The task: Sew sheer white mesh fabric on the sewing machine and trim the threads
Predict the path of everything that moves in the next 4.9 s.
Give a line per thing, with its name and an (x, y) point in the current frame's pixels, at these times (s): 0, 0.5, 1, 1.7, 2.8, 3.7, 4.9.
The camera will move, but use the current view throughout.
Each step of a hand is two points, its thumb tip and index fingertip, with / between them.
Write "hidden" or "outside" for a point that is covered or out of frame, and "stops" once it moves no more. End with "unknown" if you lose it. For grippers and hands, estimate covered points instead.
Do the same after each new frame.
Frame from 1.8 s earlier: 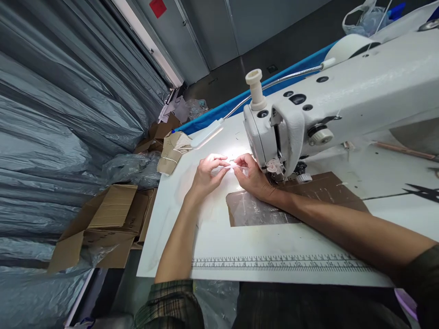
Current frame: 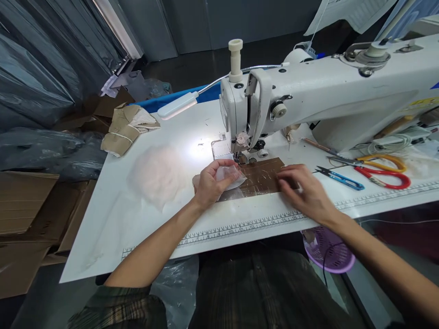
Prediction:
blue thread snips: (341, 178) (336, 177) (264, 191) (261, 192) (259, 189) (259, 189) (251, 183)
left hand: (240, 176)/(234, 166) (246, 182)/(242, 172) (246, 181)/(241, 171) stops
right hand: (282, 185)/(275, 180) (323, 176)/(321, 175) (255, 192)/(254, 199) (253, 193)/(254, 200) (252, 190)/(253, 199) (251, 190)/(252, 198) (254, 174)/(249, 195)

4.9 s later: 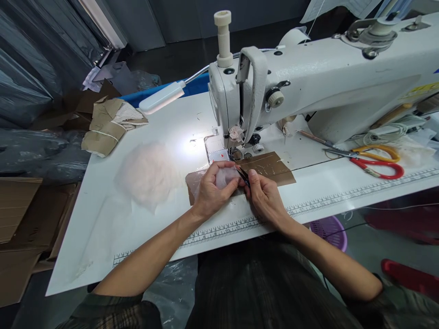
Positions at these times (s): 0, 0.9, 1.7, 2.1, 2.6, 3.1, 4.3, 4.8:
sheer white mesh fabric piece: (226, 177) (227, 176) (205, 180) (210, 183) (218, 182) stops
blue thread snips: (247, 181) (249, 179) (207, 162) (206, 166) (278, 169) (304, 166) stops
left hand: (239, 180)/(235, 166) (239, 178)/(232, 167) (178, 143)/(183, 142) (174, 146)/(174, 140) (202, 136)/(209, 129) (204, 171)/(201, 171) (198, 136)/(198, 140) (193, 173)/(196, 174)
right hand: (249, 170)/(245, 193) (249, 171)/(242, 189) (205, 162)/(204, 160) (202, 163)/(199, 159) (269, 174)/(269, 166) (268, 179)/(261, 177) (333, 265)/(328, 262) (250, 181)/(243, 182)

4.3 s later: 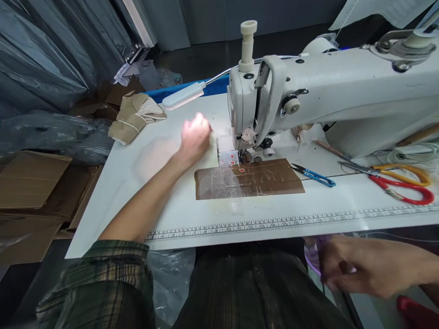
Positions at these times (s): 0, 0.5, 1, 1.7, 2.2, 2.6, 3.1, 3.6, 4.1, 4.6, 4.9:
sheer white mesh fabric piece: (226, 183) (226, 183) (222, 183) (221, 181) (227, 181) (233, 183) (246, 186) (234, 180) (235, 180) (244, 177) (247, 179)
left hand: (211, 134)/(210, 138) (202, 169)/(205, 171) (215, 168)/(210, 165) (211, 175)/(205, 163) (225, 174)/(224, 154) (219, 169)/(230, 159) (233, 182)/(227, 180) (217, 161)/(212, 166) (218, 159)/(213, 166) (219, 172)/(218, 167) (232, 188)/(234, 182)
right hand: (334, 283)/(329, 279) (257, 184)/(249, 184) (239, 187)/(234, 186) (240, 184)/(234, 183) (231, 175)/(228, 171) (242, 178)/(241, 173) (271, 187)/(262, 187) (241, 165)/(247, 174) (242, 165)/(245, 170) (265, 172)/(267, 172) (256, 170)/(259, 173)

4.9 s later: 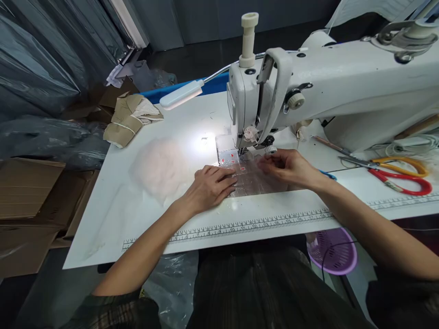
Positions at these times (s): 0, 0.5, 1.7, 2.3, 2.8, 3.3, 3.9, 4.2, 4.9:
sheer white mesh fabric piece: (248, 177) (228, 181) (230, 176) (230, 177) (230, 177) (235, 179) stops
left hand: (233, 188)/(236, 181) (224, 181)/(217, 165) (220, 175)/(211, 160) (219, 175)/(212, 160) (219, 174)/(210, 159) (237, 171)/(238, 170) (238, 169)/(240, 159) stops
right hand: (257, 168)/(260, 171) (241, 179)/(232, 173) (251, 175)/(238, 171) (256, 180)/(241, 177) (255, 187)/(240, 183) (254, 188)/(239, 182) (253, 180)/(240, 175) stops

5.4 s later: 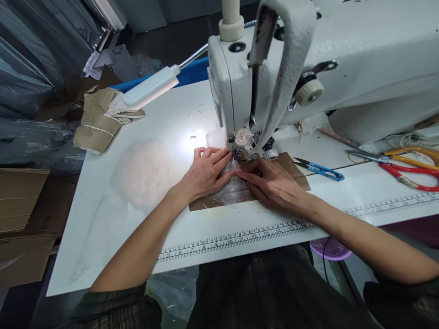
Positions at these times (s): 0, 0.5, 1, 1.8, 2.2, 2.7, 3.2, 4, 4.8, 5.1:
sheer white mesh fabric piece: (232, 183) (231, 183) (231, 183) (234, 181) (235, 181) (235, 181) (236, 179) (233, 176) stops
left hand: (232, 173)/(235, 158) (232, 173)/(235, 157) (232, 173)/(236, 158) (234, 175)/(235, 172) (234, 179)/(236, 171) (235, 177)/(234, 167) (237, 170)/(234, 160) (230, 183)/(231, 185) (235, 187)/(237, 188) (235, 187)/(234, 191)
right hand: (250, 184)/(236, 174) (250, 185)/(236, 174) (250, 185)/(235, 176) (248, 184)/(236, 176) (249, 183)/(236, 176) (248, 182)/(238, 171) (250, 182)/(241, 168) (248, 196)/(240, 177) (248, 176)/(236, 169) (248, 177)/(236, 168)

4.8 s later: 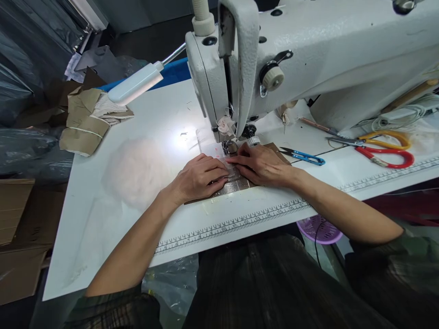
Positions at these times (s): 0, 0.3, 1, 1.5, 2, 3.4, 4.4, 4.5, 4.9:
sheer white mesh fabric piece: (226, 165) (225, 165) (221, 157) (220, 156) (218, 155) (215, 142) (209, 146) (208, 146) (221, 165)
left hand: (226, 178)/(228, 179) (225, 178)/(225, 182) (227, 184)/(228, 180) (227, 183)/(228, 171) (225, 178)/(225, 162) (223, 165)/(223, 144) unknown
right hand: (237, 167)/(226, 161) (238, 167)/(226, 161) (237, 167)/(226, 161) (236, 167)/(227, 159) (237, 166)/(227, 160) (244, 165)/(236, 154) (276, 161)/(263, 152) (276, 150)/(264, 141) (256, 172)/(247, 165)

